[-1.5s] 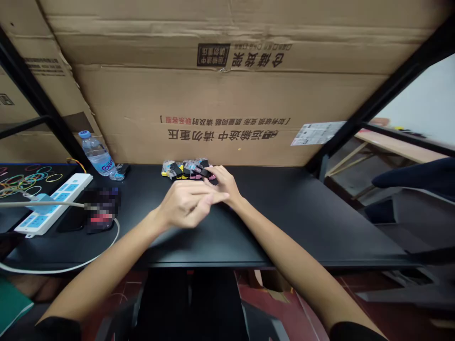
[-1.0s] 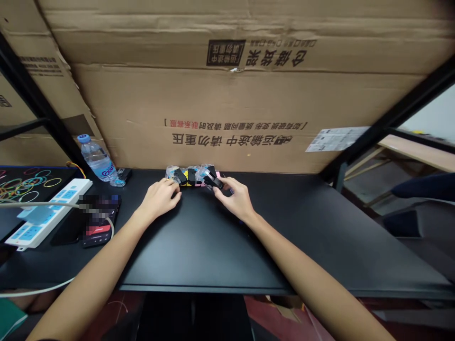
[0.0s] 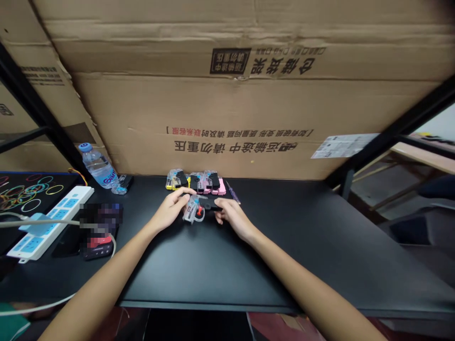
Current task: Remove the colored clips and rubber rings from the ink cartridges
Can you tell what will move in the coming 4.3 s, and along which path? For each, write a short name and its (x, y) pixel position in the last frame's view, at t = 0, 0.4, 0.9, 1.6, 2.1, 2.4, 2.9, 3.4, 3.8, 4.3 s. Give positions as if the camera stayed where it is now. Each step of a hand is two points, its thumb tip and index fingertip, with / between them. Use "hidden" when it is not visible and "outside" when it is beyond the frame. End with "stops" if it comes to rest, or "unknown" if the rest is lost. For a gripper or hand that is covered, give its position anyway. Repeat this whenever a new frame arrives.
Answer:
clear ink cartridge with orange outlet: (192, 208) (194, 216) (191, 212) (191, 212) (192, 213) (193, 215) (193, 217) (193, 217) (193, 218) (192, 215)
black cartridge clip: (209, 206) (211, 211) (207, 212) (208, 217) (209, 219) (210, 220) (210, 221) (211, 222) (208, 221) (207, 217)
small purple screwdriver: (232, 193) (232, 193) (232, 193) (240, 177) (232, 196) (230, 202) (227, 204) stops
left hand: (190, 195)/(195, 194) (202, 220)/(209, 203) (206, 219)/(202, 212) (205, 223)/(204, 211) (205, 226)/(204, 215) (205, 228)/(207, 216) (207, 229)/(208, 214) (206, 229)/(208, 217) (206, 231)/(210, 217) (204, 225)/(205, 212)
right hand: (213, 198)/(218, 210) (210, 198)/(214, 218) (234, 191)/(236, 179) (244, 186)/(233, 181) (227, 197)/(223, 193) (225, 198)/(223, 204) (213, 202)/(220, 204) (218, 197)/(219, 210) (213, 199)/(215, 220) (211, 197)/(215, 215)

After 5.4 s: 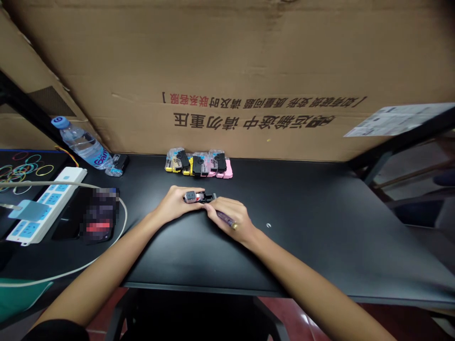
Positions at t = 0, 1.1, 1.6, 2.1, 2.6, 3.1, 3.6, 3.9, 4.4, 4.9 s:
clear ink cartridge with orange outlet: (193, 197) (190, 195) (180, 184) (178, 182) (179, 183) (180, 184) (181, 184) (183, 187) (193, 193) (193, 195)
black cartridge clip: (208, 198) (207, 195) (198, 178) (195, 177) (197, 178) (198, 178) (198, 180) (200, 185) (208, 198) (207, 201)
small purple screwdriver: (223, 217) (239, 199) (231, 190) (225, 192) (223, 200) (249, 185) (224, 197) (248, 184) (223, 198) (221, 204)
small black rubber ring: hidden hidden (200, 206) (200, 206) (200, 209) (233, 198) hidden hidden hidden hidden
small black rubber ring: hidden hidden hidden hidden (200, 202) (200, 202) (203, 203) (229, 198) hidden hidden
left hand: (204, 205)/(205, 192) (205, 204)/(205, 189) (194, 186)/(190, 177) (193, 183)/(187, 177) (194, 184)/(188, 179) (195, 185)/(189, 180) (196, 186)/(190, 181) (198, 190)/(193, 184) (203, 199)/(203, 190) (200, 203)/(199, 196)
right hand: (207, 207)/(206, 218) (224, 188)/(219, 200) (218, 186)/(219, 188) (215, 190)/(212, 193) (214, 198)/(212, 205) (243, 181)/(240, 189) (217, 191)/(215, 199) (242, 181)/(238, 188) (215, 198)/(211, 199) (210, 206)/(208, 203)

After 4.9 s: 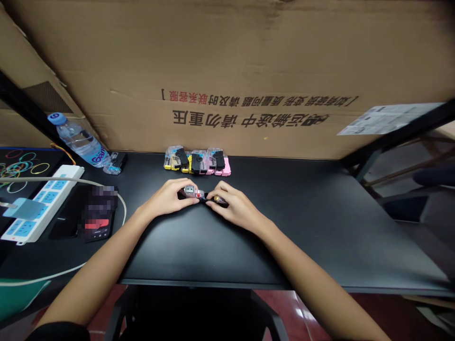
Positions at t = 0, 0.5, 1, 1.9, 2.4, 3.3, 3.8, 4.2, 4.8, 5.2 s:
clear ink cartridge with orange outlet: (192, 192) (192, 194) (193, 200) (190, 200) (191, 187) (166, 168) (155, 160) stops
black cartridge clip: (206, 198) (208, 199) (207, 201) (208, 199) (246, 167) (250, 172) stops
clear ink cartridge with orange outlet: (174, 155) (174, 155) (174, 155) (174, 155) (174, 155) (174, 155) (174, 155) (173, 156) (190, 182) (196, 191)
black cartridge clip: (182, 157) (182, 157) (182, 157) (182, 157) (182, 157) (182, 157) (182, 157) (181, 158) (203, 183) (211, 193)
small purple screwdriver: (220, 201) (219, 202) (220, 204) (222, 202) (258, 173) (249, 176) (244, 178) (242, 180) (241, 183) (226, 196)
left hand: (199, 199)/(198, 193) (197, 201)/(199, 195) (193, 202)/(197, 199) (194, 202)/(195, 200) (192, 192)/(193, 170) (160, 182)/(161, 185) (176, 181)/(180, 173) (174, 179)/(181, 167) (191, 189)/(199, 193) (197, 193)/(201, 185)
right hand: (209, 203)/(207, 200) (211, 202)/(204, 201) (208, 205)/(205, 203) (212, 197)/(207, 196) (247, 168)/(244, 171) (242, 171)/(237, 171) (237, 175)/(231, 175) (235, 177)/(229, 177) (227, 181)/(221, 178) (211, 198)/(209, 191)

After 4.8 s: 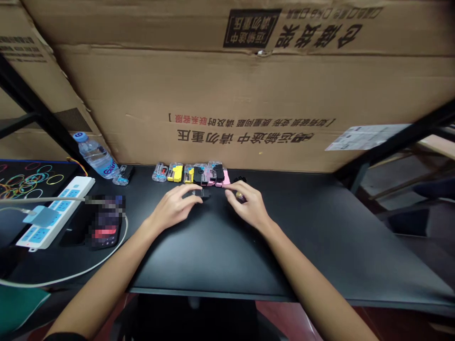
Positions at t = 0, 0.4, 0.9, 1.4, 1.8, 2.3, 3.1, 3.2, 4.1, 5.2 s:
clear ink cartridge with orange outlet: (192, 193) (198, 202) (197, 207) (196, 212) (196, 209) (199, 211) (197, 209) (196, 208) (201, 211) (200, 208)
black cartridge clip: (204, 194) (212, 204) (212, 211) (213, 217) (212, 214) (213, 216) (212, 215) (211, 214) (214, 208) (212, 209)
small purple screwdriver: (239, 195) (225, 207) (227, 209) (232, 205) (234, 203) (234, 206) (235, 206) (234, 206) stops
left hand: (193, 200)/(201, 204) (198, 203)/(202, 196) (206, 220)/(202, 209) (206, 225)/(209, 213) (207, 223)/(207, 211) (209, 226)/(211, 214) (208, 222)/(209, 206) (207, 222)/(208, 205) (208, 216)/(211, 201) (210, 216)/(210, 201)
right hand: (226, 192)/(220, 190) (211, 208)/(209, 202) (212, 209)/(209, 203) (222, 191)/(217, 206) (218, 192)/(222, 207) (217, 195)/(223, 212) (216, 195)/(223, 210) (214, 196)/(221, 212) (218, 195)/(221, 209) (213, 195)/(221, 213)

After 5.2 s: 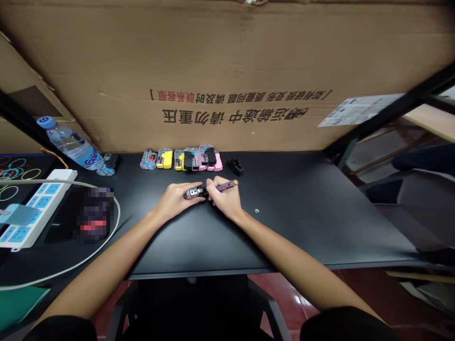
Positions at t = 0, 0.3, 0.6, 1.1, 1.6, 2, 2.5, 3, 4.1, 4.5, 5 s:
clear ink cartridge with orange outlet: (193, 192) (190, 191) (191, 192) (194, 195) (185, 185) (182, 184) (178, 182) (178, 179) (189, 184) (189, 187) (187, 190)
black cartridge clip: (205, 192) (204, 193) (205, 193) (205, 189) (199, 183) (197, 182) (189, 182) (189, 178) (204, 190) (203, 191) (200, 191)
small purple screwdriver: (223, 187) (226, 187) (224, 186) (224, 184) (235, 183) (240, 178) (216, 182) (216, 192) (213, 194) (213, 194) (217, 192)
left hand: (203, 199)/(203, 185) (202, 202)/(201, 187) (202, 202)/(202, 187) (201, 198)/(204, 185) (198, 192)/(195, 177) (196, 189)/(193, 181) (184, 186)/(185, 181) (186, 183)/(182, 179) (192, 186)/(191, 180) (193, 193)/(194, 186) (190, 194)/(192, 188)
right hand: (205, 179)/(213, 196) (206, 178)/(214, 194) (204, 177)/(212, 194) (205, 175)/(214, 192) (217, 169)/(220, 186) (222, 166)/(225, 182) (207, 179)/(202, 179) (206, 186)/(201, 193) (201, 197)/(199, 192) (203, 194)/(197, 194) (203, 193)/(198, 188)

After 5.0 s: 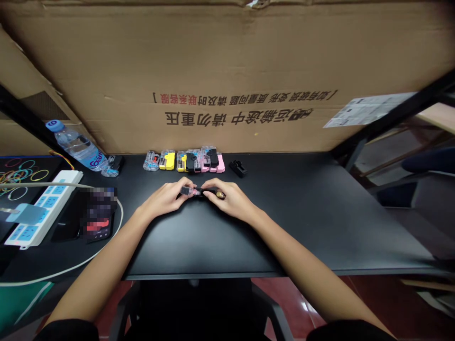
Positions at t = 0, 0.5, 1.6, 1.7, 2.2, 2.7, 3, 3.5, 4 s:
clear ink cartridge with orange outlet: (188, 191) (189, 192) (141, 162) (137, 159) (136, 166) stops
black cartridge clip: (202, 192) (203, 192) (239, 170) (239, 168) hidden hidden hidden hidden hidden
clear ink cartridge with black clip: (193, 161) (193, 161) (193, 161) (193, 161) (193, 161) (193, 160) (193, 159) (190, 177) (193, 186)
small purple screwdriver: (219, 194) (217, 195) (250, 168) (251, 165) (244, 169) (229, 175) (220, 178) (204, 183) (218, 189)
left hand: (192, 195)/(193, 190) (194, 195)/(194, 189) (143, 159)/(131, 142) (140, 160)/(131, 144) (136, 165)/(129, 154) (167, 176)/(170, 166) (167, 177)/(169, 165) (190, 187)/(192, 168) (190, 191)/(186, 181)
right hand: (205, 194)/(200, 189) (206, 191)/(204, 192) (240, 165)/(239, 168) (242, 165)/(240, 167) (236, 168)/(233, 169) (201, 174)/(193, 159) (195, 174)/(189, 157) (200, 181)/(193, 168) (206, 191)/(204, 187)

